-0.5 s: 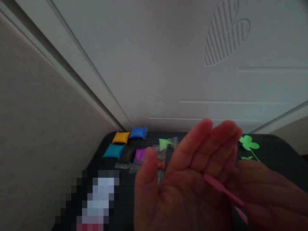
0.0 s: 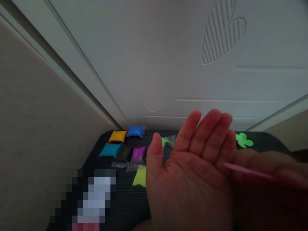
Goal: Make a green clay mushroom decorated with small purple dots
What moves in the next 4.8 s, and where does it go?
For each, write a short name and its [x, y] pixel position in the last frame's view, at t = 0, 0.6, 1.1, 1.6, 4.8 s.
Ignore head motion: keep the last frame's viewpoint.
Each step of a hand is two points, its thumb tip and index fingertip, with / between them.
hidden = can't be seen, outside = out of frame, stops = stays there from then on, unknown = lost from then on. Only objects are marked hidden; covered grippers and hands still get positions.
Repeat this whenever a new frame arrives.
pink clay spatula tool: [262, 176] [277, 178] [197, 204] [197, 209] hidden
tiny yellow clay piece: [197, 185] [195, 205] hidden hidden hidden
left hand: [157, 137]/[189, 116] [130, 122]/[145, 97] [138, 120]/[150, 105] [132, 119]/[145, 107] [98, 146]/[131, 102]
right hand: [302, 195]/[274, 177] [245, 170]/[238, 161] [193, 208]/[187, 206] [192, 211]/[187, 210] unknown

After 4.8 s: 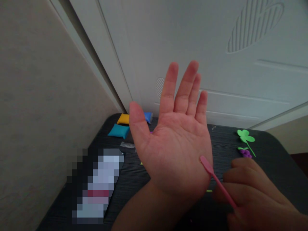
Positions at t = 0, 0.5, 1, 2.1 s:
pink clay spatula tool: hidden hidden [259, 187] [185, 190]
left hand: [134, 107]/[180, 62] [142, 107]/[183, 59] [133, 100]/[159, 70] [118, 101]/[141, 72]

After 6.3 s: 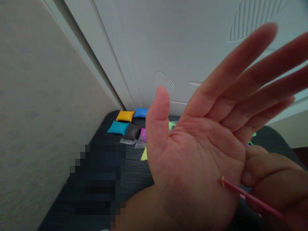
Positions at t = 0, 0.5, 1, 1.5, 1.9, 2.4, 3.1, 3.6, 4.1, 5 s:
pink clay spatula tool: hidden hidden hidden hidden hidden hidden hidden hidden [249, 168] [153, 163]

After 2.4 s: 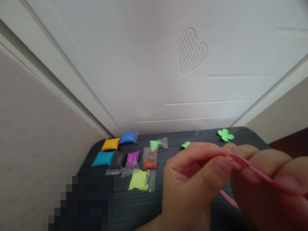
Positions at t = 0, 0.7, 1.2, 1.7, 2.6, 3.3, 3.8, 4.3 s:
pink clay spatula tool: [269, 180] [288, 173] [288, 168] [200, 182] [136, 193] [205, 171] stops
tiny yellow clay piece: [230, 158] [218, 151] [216, 151] hidden hidden [200, 185] [224, 178] hidden
left hand: [229, 161]/[235, 158] [214, 154]/[224, 155] [211, 153]/[220, 151] unknown

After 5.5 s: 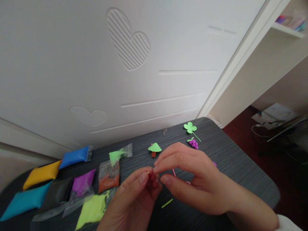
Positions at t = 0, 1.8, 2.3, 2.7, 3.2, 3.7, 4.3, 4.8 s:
tiny yellow clay piece: [148, 173] [164, 228] [167, 216] [164, 204] [165, 204] [163, 209] [167, 200] [180, 170]
left hand: [149, 173]/[149, 174] [166, 223]/[170, 222] [168, 220]/[170, 214] [164, 211]/[167, 207] [159, 215]/[160, 207] [156, 213]/[158, 207] [146, 214]/[148, 204] outside

